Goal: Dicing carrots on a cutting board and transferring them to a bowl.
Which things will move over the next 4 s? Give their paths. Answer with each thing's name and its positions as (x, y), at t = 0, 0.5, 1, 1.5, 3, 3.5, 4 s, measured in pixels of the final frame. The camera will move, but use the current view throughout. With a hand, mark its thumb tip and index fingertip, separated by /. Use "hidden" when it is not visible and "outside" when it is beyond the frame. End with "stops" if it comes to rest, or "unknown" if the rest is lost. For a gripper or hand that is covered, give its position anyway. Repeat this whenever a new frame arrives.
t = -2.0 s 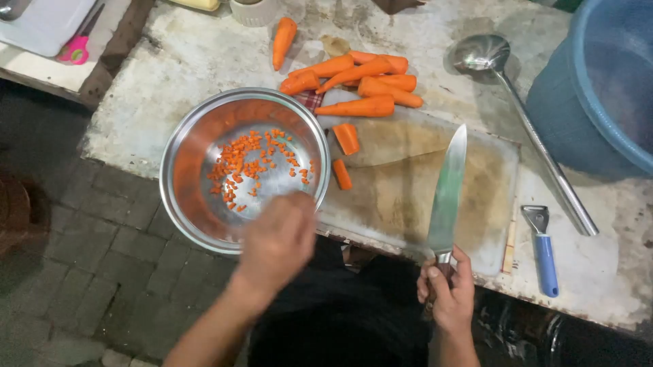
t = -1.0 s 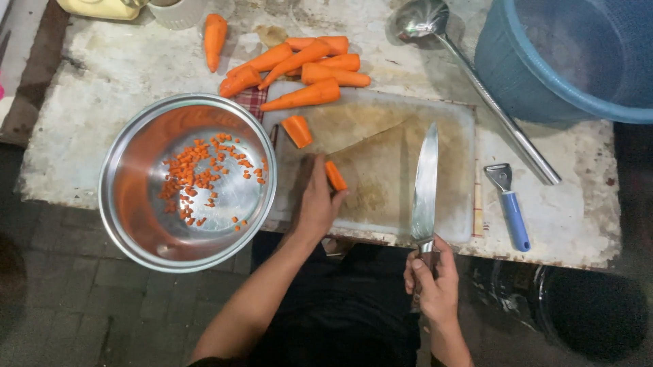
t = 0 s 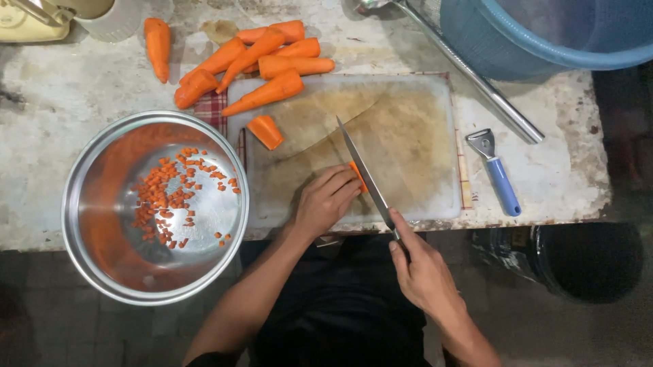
large kitchen knife: (377, 198) (372, 193) (369, 193) (363, 177) (365, 189) (370, 192) (393, 189)
small carrot piece: (358, 177) (355, 172) (354, 163) (356, 165) (362, 168) (354, 175) (365, 181)
left hand: (361, 186)/(360, 183) (359, 184)/(359, 182) (355, 176)/(359, 175) (360, 180)/(360, 177) (354, 180)/(357, 180) (356, 182)/(360, 183) (356, 185)/(372, 172)
right hand: (392, 246)/(392, 209) (387, 253)/(390, 210) (383, 252)/(383, 207) (374, 228)/(372, 189) (377, 245)/(378, 202) (382, 236)/(384, 197) (404, 238)/(409, 200)

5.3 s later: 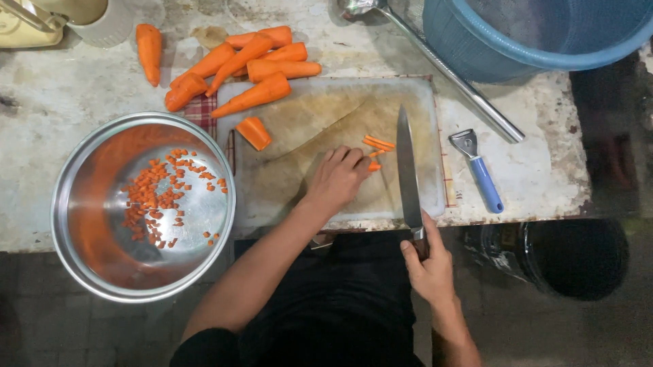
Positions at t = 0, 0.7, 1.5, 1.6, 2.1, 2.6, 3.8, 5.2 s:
large kitchen knife: (410, 192) (366, 196) (365, 194) (362, 194) (362, 195) (421, 178) (362, 201) (349, 189)
small carrot piece: (372, 165) (340, 189) (350, 180) (343, 183) (340, 184) (342, 187) (334, 184) (339, 178)
left hand: (367, 171)/(362, 164) (339, 199)/(331, 183) (355, 188)/(346, 169) (351, 199)/(336, 168) (333, 191)/(330, 181) (367, 146)/(372, 151) (337, 192)/(333, 173) (338, 181)/(340, 180)
right hand: (406, 244)/(422, 211) (382, 241)/(378, 202) (379, 237)/(374, 201) (376, 237)/(371, 203) (376, 239)/(374, 202) (420, 230)/(434, 195) (377, 247)/(374, 209) (366, 243)/(363, 204)

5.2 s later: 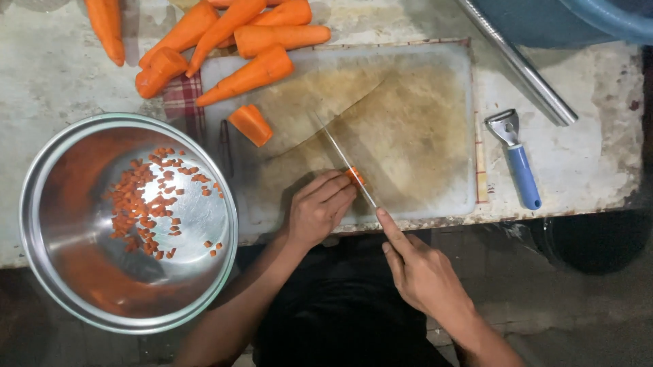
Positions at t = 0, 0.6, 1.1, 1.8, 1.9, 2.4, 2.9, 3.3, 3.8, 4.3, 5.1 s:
large kitchen knife: (365, 192) (360, 181) (363, 197) (356, 177) (355, 175) (352, 166) (363, 190) (358, 181) (353, 165) (364, 188) (363, 184)
right hand: (385, 254)/(382, 210) (379, 233)/(372, 196) (380, 243)/(373, 196) (379, 236)/(373, 193) (377, 236)/(371, 191) (369, 223)/(366, 183) (387, 238)/(374, 200) (382, 234)/(373, 194) (373, 218)/(367, 178) (387, 233)/(376, 199) (387, 238)/(378, 195)

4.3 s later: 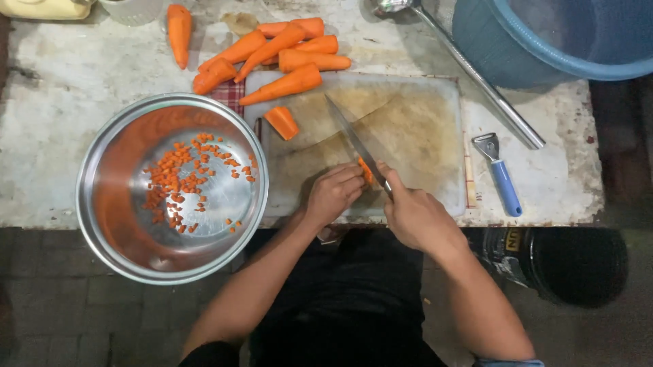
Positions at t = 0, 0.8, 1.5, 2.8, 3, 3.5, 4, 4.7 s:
large kitchen knife: (373, 168) (372, 168) (362, 158) (363, 162) (359, 154) (361, 157) (361, 166) (356, 154)
small carrot piece: (365, 171) (366, 168) (365, 158) (365, 162) (365, 159) (362, 167) (364, 161) (363, 157)
right hand: (391, 206)/(383, 180) (390, 213)/(383, 179) (379, 200)/(372, 166) (379, 210)/(376, 188) (376, 205)/(372, 173) (378, 198)/(371, 169) (379, 212)/(375, 185) (372, 203)/(370, 167)

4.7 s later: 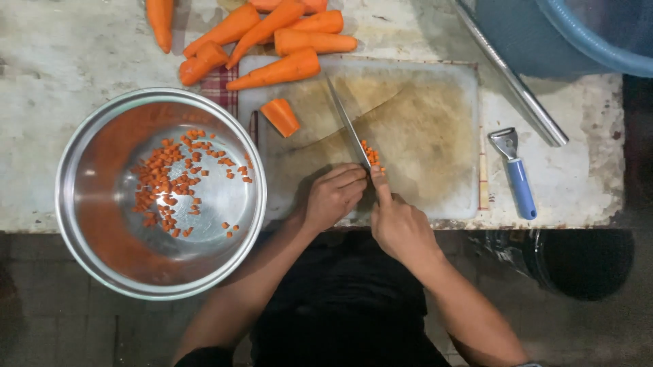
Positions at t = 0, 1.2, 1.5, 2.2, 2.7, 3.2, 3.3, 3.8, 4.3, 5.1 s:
large kitchen knife: (363, 156) (367, 168) (366, 164) (373, 181) (365, 174) (360, 164) (360, 161) (370, 184) (364, 175) (365, 173)
right hand: (380, 209)/(378, 170) (385, 226)/(383, 200) (381, 218)/(379, 185) (391, 231)/(384, 199) (382, 230)/(378, 197) (372, 217)/(370, 178) (374, 211)/(372, 172) (386, 231)/(380, 200) (381, 232)/(377, 197) (378, 219)/(379, 182)

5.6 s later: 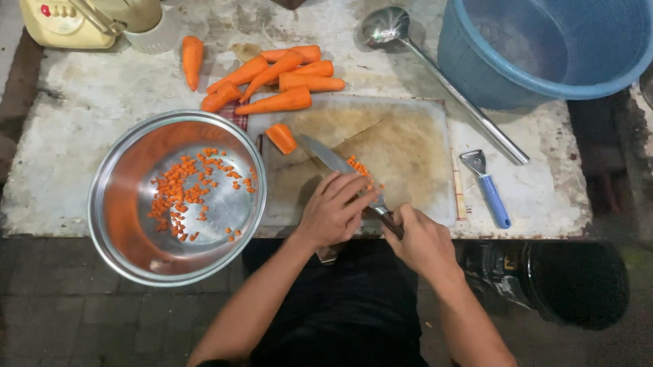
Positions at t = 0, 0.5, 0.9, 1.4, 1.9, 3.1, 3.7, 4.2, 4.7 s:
large kitchen knife: (359, 187) (347, 182) (296, 201) (451, 194) (416, 206) (360, 201) (339, 197) (245, 268) (380, 194)
small carrot piece: (359, 170) (359, 170) (359, 170) (359, 170) (359, 179) hidden hidden (114, 166) hidden
left hand: (364, 207)/(376, 192) (378, 217)/(394, 200) (230, 188)/(245, 169) (217, 191)/(201, 165) (374, 220)/(343, 154) (376, 177)/(365, 152) (345, 162)/(342, 138) (71, 155)/(101, 140) (192, 132)/(165, 173)
right hand: (384, 233)/(399, 224) (400, 235)/(426, 246) (342, 231)/(369, 228) (466, 230)/(470, 207) (426, 236)/(427, 217) (354, 235)/(360, 229) (336, 243)/(346, 229) (304, 326)/(289, 290) (400, 246)/(402, 218)

